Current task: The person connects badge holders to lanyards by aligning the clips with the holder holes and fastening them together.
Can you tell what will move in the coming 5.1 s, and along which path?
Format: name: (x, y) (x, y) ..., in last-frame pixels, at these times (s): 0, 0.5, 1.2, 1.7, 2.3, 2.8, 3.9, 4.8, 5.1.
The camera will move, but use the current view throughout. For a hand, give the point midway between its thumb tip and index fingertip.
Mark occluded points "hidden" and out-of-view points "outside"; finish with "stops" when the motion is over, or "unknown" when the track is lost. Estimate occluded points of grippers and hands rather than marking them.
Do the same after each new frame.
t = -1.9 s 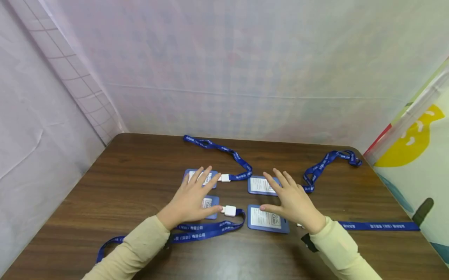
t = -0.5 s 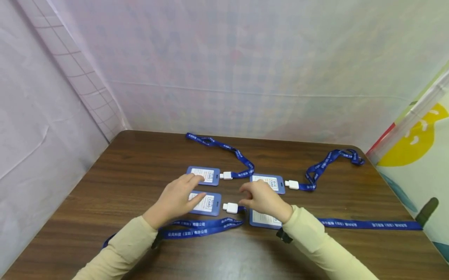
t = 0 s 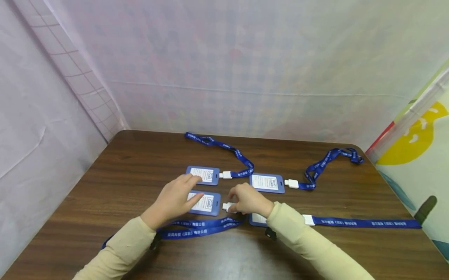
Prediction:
left hand: (201, 188) (196, 188) (184, 191) (189, 197) (189, 201) stops

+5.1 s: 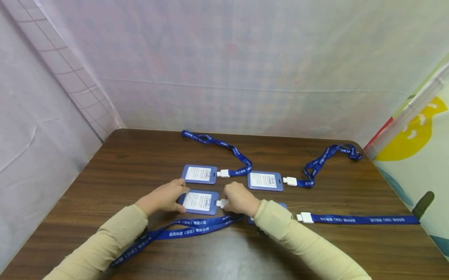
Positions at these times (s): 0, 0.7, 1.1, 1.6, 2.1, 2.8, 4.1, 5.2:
left hand: (186, 202) (186, 202) (187, 201) (187, 201) (187, 201) (187, 202) (187, 199) (191, 189)
right hand: (225, 205) (223, 205) (221, 206) (221, 206) (221, 206) (220, 206) (221, 205) (227, 196)

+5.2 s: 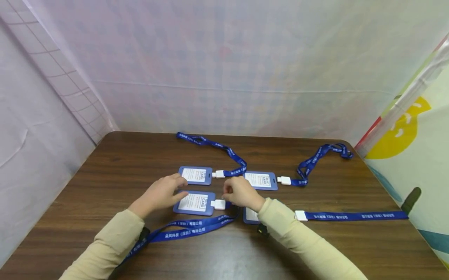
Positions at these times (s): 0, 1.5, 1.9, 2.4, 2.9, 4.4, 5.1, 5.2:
left hand: (186, 190) (182, 190) (181, 190) (180, 189) (180, 183) (188, 174) (185, 177) (185, 177)
right hand: (222, 196) (219, 176) stops

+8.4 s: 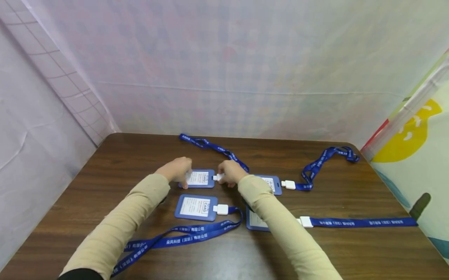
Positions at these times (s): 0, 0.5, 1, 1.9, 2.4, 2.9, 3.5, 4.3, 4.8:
left hand: (187, 181) (187, 181) (187, 181) (187, 180) (188, 180) (197, 178) (201, 182) (207, 188) (206, 189)
right hand: (218, 180) (218, 179) (217, 180) (216, 179) (217, 180) (217, 181) (225, 186) (247, 193) (270, 197)

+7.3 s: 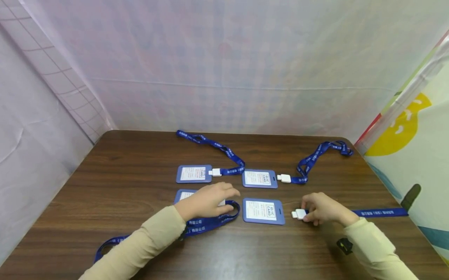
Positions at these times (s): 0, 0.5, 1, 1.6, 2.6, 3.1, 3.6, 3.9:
left hand: (235, 201) (252, 211) (251, 217) (248, 215) (245, 215) (244, 219) stops
right hand: (300, 216) (300, 215) (300, 216) (298, 215) (294, 214) stops

